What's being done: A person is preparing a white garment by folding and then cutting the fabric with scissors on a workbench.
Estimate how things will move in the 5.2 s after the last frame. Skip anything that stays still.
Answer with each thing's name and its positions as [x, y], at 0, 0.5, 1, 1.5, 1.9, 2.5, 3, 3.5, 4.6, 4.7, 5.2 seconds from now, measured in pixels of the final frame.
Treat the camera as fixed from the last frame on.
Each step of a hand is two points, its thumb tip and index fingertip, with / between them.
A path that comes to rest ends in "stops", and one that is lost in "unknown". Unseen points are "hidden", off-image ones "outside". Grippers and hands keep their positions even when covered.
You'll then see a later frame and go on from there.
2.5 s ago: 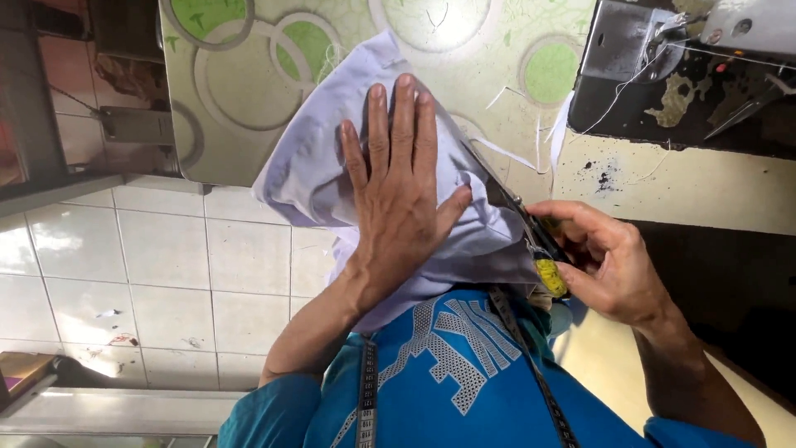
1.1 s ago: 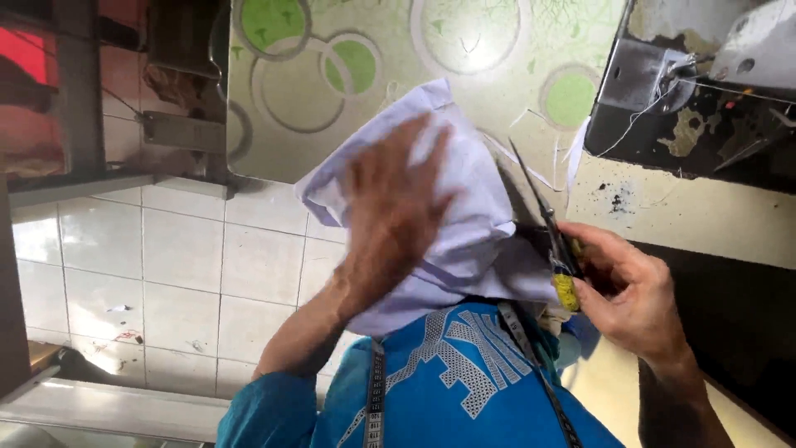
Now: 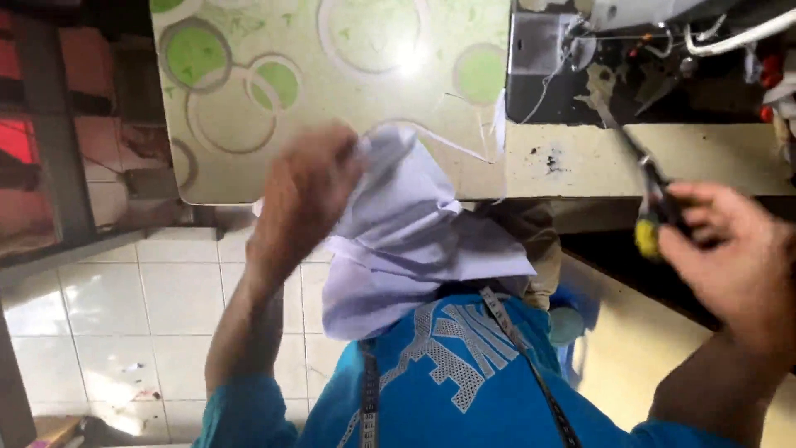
white garment: [404, 236] [444, 334] [528, 420] [480, 273] [461, 250] [439, 253] [430, 259] [431, 249] [434, 260] [435, 260] [439, 254]
yellow-handled scissors: [649, 184] [609, 110] [663, 107] stops
left hand: [362, 170]/[359, 173] outside outside [527, 116]/[530, 109] [463, 100]/[456, 92] [440, 129]/[440, 117] [417, 130]/[433, 119] [421, 116]/[419, 112] [424, 122]/[412, 97] [430, 124]/[420, 103] [454, 112]/[430, 48]
right hand: [651, 234]/[664, 190] [624, 141]/[621, 141] [440, 232]/[437, 155] [571, 184]/[579, 137] [504, 83]/[513, 87] [479, 123]/[480, 115] [429, 107]/[442, 125] [485, 105]/[491, 117] [438, 111]/[449, 122] [443, 106]/[455, 121] [458, 113]/[462, 118]

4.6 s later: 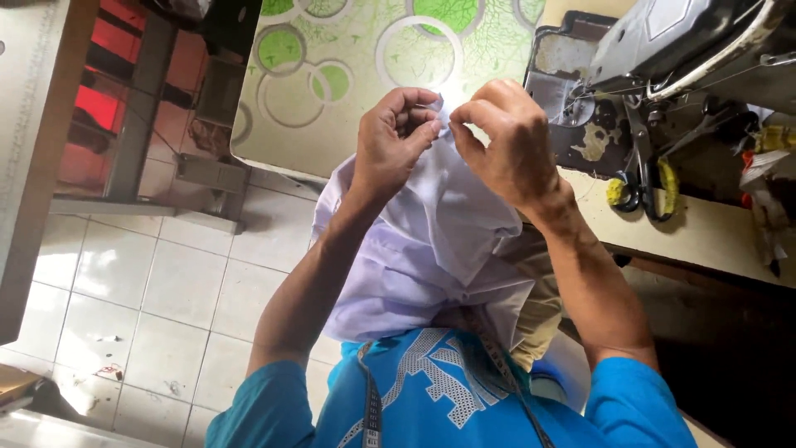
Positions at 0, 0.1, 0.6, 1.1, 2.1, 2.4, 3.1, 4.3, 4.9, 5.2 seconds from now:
white garment: [423, 243] [424, 242] [428, 234] [431, 236] [420, 204] [407, 203] [437, 381] [450, 254] [437, 279] [432, 283]
left hand: [441, 124]/[436, 101] [445, 125]/[441, 106] [464, 111]/[455, 60] [460, 111]/[469, 118] outside unknown
right hand: [452, 113]/[459, 122] [457, 110]/[464, 125] [468, 117]/[471, 123] [485, 107]/[488, 111] [490, 191]/[481, 176] [467, 219]/[471, 189] outside [570, 195]/[576, 192] [580, 247]/[585, 246] [582, 248]/[588, 244]

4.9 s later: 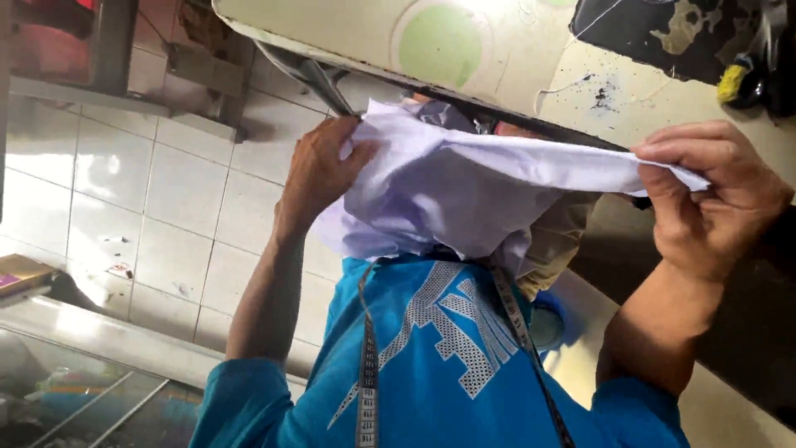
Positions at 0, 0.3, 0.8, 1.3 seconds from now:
left hand: [371, 138]/[363, 126] [346, 145]/[339, 129] [427, 177]/[441, 149] [446, 143]/[441, 141]
right hand: [644, 153]/[648, 154] [643, 156]/[650, 154] [649, 179]/[613, 181] [562, 210]/[559, 193]

